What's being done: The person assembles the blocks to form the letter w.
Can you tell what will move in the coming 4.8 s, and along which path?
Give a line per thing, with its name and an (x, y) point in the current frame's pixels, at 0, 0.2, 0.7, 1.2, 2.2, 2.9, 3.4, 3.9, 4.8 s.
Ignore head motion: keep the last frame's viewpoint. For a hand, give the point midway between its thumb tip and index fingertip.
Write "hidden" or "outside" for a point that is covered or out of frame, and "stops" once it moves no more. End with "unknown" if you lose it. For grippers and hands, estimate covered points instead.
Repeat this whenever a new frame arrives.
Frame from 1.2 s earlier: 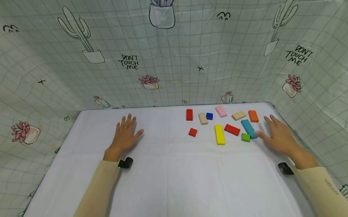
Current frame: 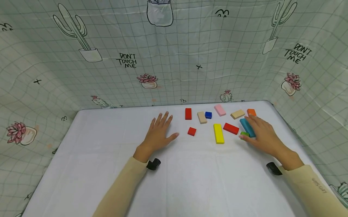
long yellow block: (219, 134) (219, 134) (219, 134) (219, 134) (219, 134) (219, 134) (210, 134) (196, 134) (171, 137)
left hand: (176, 124) (183, 125) (200, 130) (211, 132) (221, 133) (222, 134) (213, 134) (200, 133) (175, 137)
right hand: (242, 127) (241, 128) (236, 129) (234, 130) (232, 130) (231, 130) stops

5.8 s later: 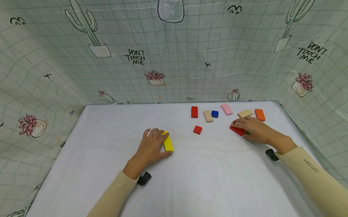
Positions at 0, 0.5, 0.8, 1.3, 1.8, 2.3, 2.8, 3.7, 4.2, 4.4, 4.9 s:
red rectangular block: (238, 130) (237, 131) (237, 131) (237, 132) (236, 132) (227, 129) (212, 126) (182, 127) (169, 126) (165, 126) (162, 127)
right hand: (237, 131) (237, 132) (236, 132) (237, 131) (236, 132) (227, 130) (214, 127) (182, 127) (169, 126) (166, 126) (162, 127)

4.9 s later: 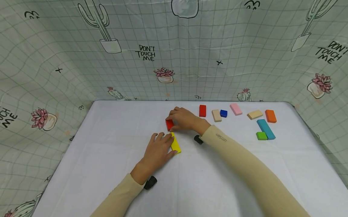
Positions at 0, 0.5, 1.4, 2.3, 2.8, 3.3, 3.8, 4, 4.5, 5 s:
right hand: (170, 125) (169, 124) (168, 126) (180, 122) (195, 121) (207, 124) (209, 128) (208, 129) (207, 130) (205, 135)

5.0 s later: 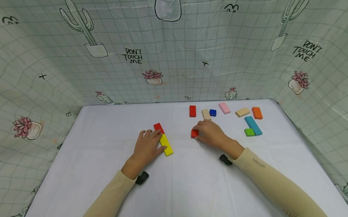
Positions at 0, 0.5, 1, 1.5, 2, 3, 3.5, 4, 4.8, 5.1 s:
small red square block: (195, 134) (189, 144) (184, 152) (180, 155) stops
right hand: (196, 134) (190, 143) (185, 152) (181, 155) (178, 155) (194, 147) (217, 138) (240, 130) (255, 117) (259, 113)

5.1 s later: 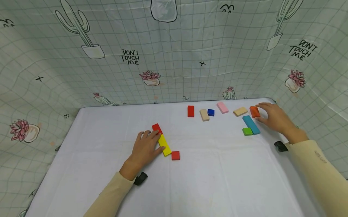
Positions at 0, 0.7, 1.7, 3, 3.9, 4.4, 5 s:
orange block: (254, 112) (254, 112) (254, 112) (223, 125) (198, 142) (193, 146) (189, 147)
right hand: (256, 113) (255, 113) (254, 113) (223, 126) (197, 142) (192, 145) (188, 146)

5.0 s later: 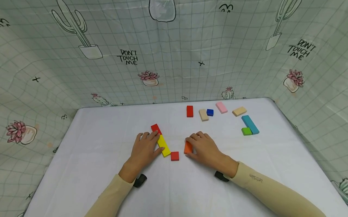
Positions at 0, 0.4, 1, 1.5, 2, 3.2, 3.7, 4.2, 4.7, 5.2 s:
plain wooden block: (203, 115) (203, 115) (203, 115) (203, 115) (203, 115) (203, 115) (203, 115) (204, 115) (202, 119) (198, 130)
right hand: (188, 147) (188, 148) (186, 147) (184, 147) (189, 141) (204, 117) (204, 115) (204, 116) (203, 120) (198, 130)

